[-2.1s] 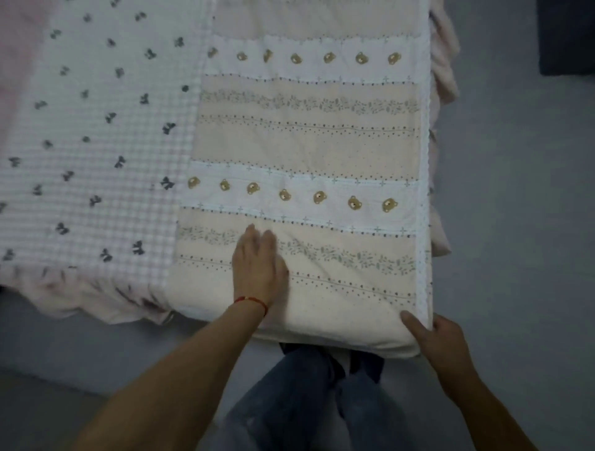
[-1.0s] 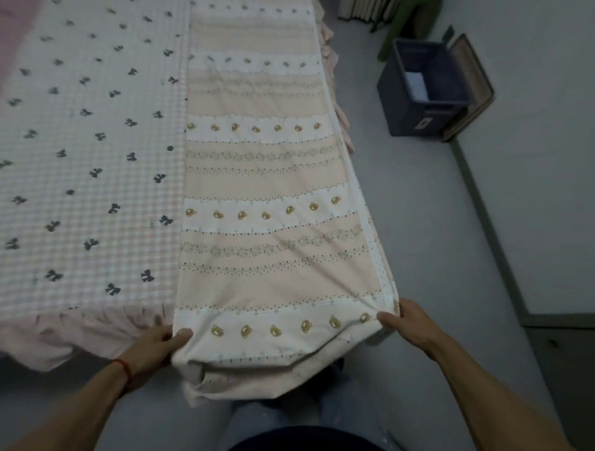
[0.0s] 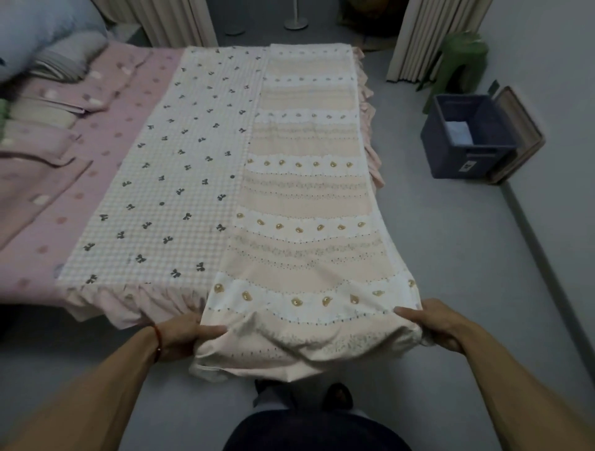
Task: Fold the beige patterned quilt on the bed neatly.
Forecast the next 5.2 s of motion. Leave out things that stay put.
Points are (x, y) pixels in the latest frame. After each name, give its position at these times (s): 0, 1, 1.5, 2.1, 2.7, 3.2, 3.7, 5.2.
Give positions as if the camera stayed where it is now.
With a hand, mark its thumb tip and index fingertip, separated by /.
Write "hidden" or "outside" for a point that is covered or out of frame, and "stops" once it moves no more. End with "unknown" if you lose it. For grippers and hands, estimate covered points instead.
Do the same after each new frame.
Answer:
beige patterned quilt: (307, 195) (307, 219) (305, 225) (306, 227) (306, 225) (305, 224) (306, 231) (293, 167)
left hand: (227, 331)/(235, 326) (195, 395)/(184, 392) (177, 414)/(177, 404) (169, 404)/(175, 390) (181, 387)/(189, 391) (179, 426)/(177, 438) (177, 441)/(176, 447) (193, 259)/(193, 265)
right hand: (393, 313)/(398, 316) (419, 358)/(419, 361) (415, 348)/(418, 350) (412, 350)/(427, 342) (413, 347)/(424, 342) (414, 376)/(425, 383) (409, 391)/(414, 390) (408, 292)/(403, 292)

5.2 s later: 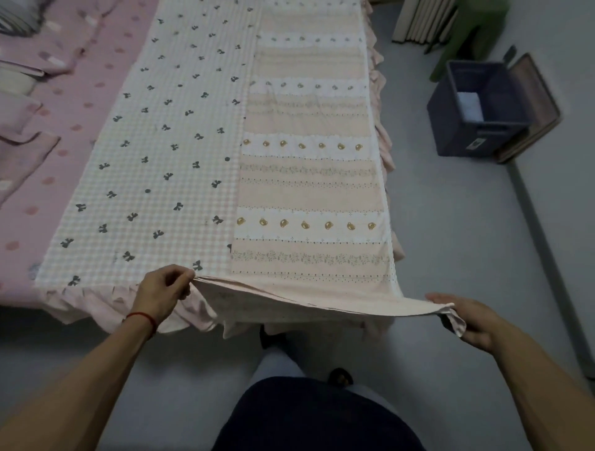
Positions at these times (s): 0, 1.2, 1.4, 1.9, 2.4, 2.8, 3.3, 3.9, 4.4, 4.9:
beige patterned quilt: (309, 163) (314, 203) (313, 206) (313, 203) (314, 169) (311, 123) (316, 118) (313, 135) (315, 141) (316, 142)
left hand: (193, 274)/(194, 281) (235, 222)/(237, 226) (235, 240)/(236, 251) (229, 297)/(227, 296) (225, 285)/(220, 287) (220, 224)/(224, 225) (232, 149)/(237, 147) (246, 164)/(244, 168) (281, 186)/(275, 171) (280, 154)/(264, 143)
right hand: (434, 306)/(428, 303) (380, 233)/(387, 243) (383, 250)/(387, 260) (395, 296)/(401, 296) (404, 292)/(414, 301) (417, 215)/(425, 217) (398, 136)/(395, 141) (375, 160)/(380, 165) (321, 191)/(321, 175) (350, 156)/(356, 140)

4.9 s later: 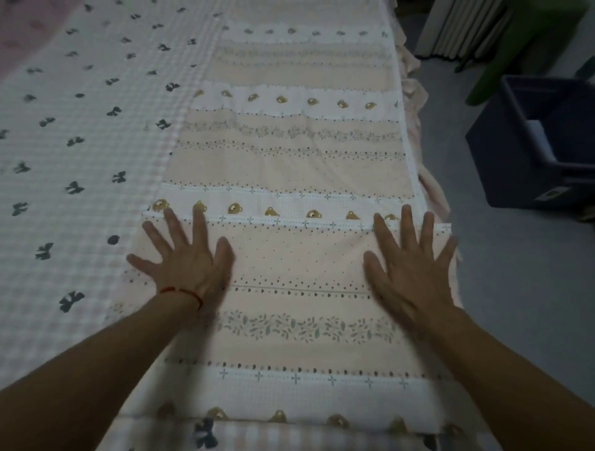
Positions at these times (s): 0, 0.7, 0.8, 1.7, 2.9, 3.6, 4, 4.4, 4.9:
beige patterned quilt: (297, 214) (297, 192) (303, 190) (286, 174) (300, 183) (312, 190) (337, 113) (321, 67) (314, 92)
left hand: (219, 237)/(190, 211) (217, 231)/(184, 218) (216, 230)/(183, 217) (264, 210)/(223, 220) (278, 329)/(269, 373) (299, 367)/(287, 386) (309, 142)/(290, 137) (306, 61)/(275, 77) (304, 166)/(275, 169)
right hand: (374, 250)/(387, 214) (370, 250)/(383, 222) (371, 251)/(383, 223) (317, 231)/(284, 204) (318, 229)/(283, 203) (329, 232)/(280, 211) (303, 153)/(290, 183) (311, 65)/(310, 88) (359, 105)/(348, 127)

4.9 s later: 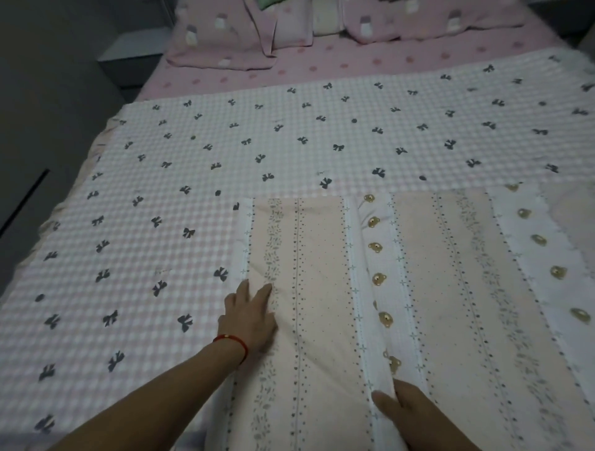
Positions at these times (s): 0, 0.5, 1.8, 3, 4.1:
beige patterned quilt: (390, 316) (368, 297) (343, 309) (372, 342) (339, 280)
left hand: (269, 313)/(269, 285) (264, 270)/(248, 246) (245, 252)/(241, 259) (241, 332)/(226, 329) (253, 206)/(242, 217)
right hand: (363, 384)/(363, 375) (344, 236)/(348, 247) (345, 228)/(356, 225) (338, 334)/(357, 303) (318, 232)/(328, 207)

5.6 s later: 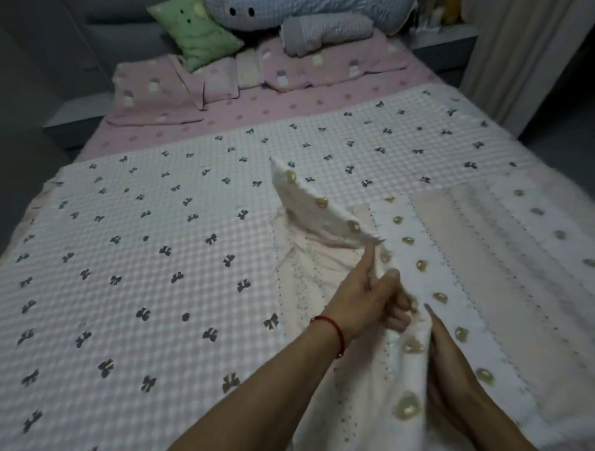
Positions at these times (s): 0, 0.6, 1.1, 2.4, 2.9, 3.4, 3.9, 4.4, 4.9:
beige patterned quilt: (418, 298) (441, 322) (412, 289) (392, 310) (430, 311) (487, 306) outside (592, 287) (572, 283)
left hand: (397, 271)/(376, 244) (315, 345)/(294, 342) (313, 260)/(303, 239) (328, 266)/(319, 246) (341, 399)/(308, 384) (353, 297)/(344, 282) outside/(574, 189) (481, 282)/(475, 272) (477, 300)/(429, 285)
right hand: (422, 313)/(396, 311) (451, 375)/(462, 373) (370, 276)/(373, 250) (360, 237)/(367, 217) (442, 427)/(428, 380) (456, 335)/(439, 323) outside/(580, 288) outside outside

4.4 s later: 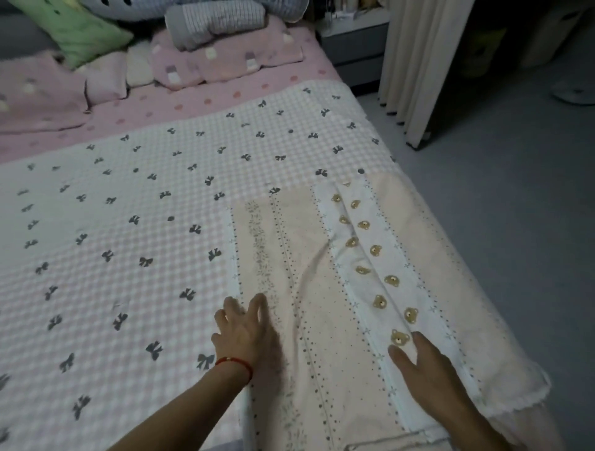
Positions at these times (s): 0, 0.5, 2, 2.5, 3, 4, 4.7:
beige patterned quilt: (358, 312) (352, 306) (415, 299) (494, 286) (463, 303) (478, 291) outside
left hand: (259, 312)/(263, 299) (264, 328)/(232, 312) (383, 225)/(379, 233) (480, 254)/(458, 237) (389, 223)/(386, 213) (415, 190)/(391, 153) outside
right hand: (390, 344)/(405, 334) (389, 361)/(412, 357) (437, 318)/(407, 320) outside/(562, 309) (574, 348)/(573, 352) (446, 350)/(422, 311) unknown

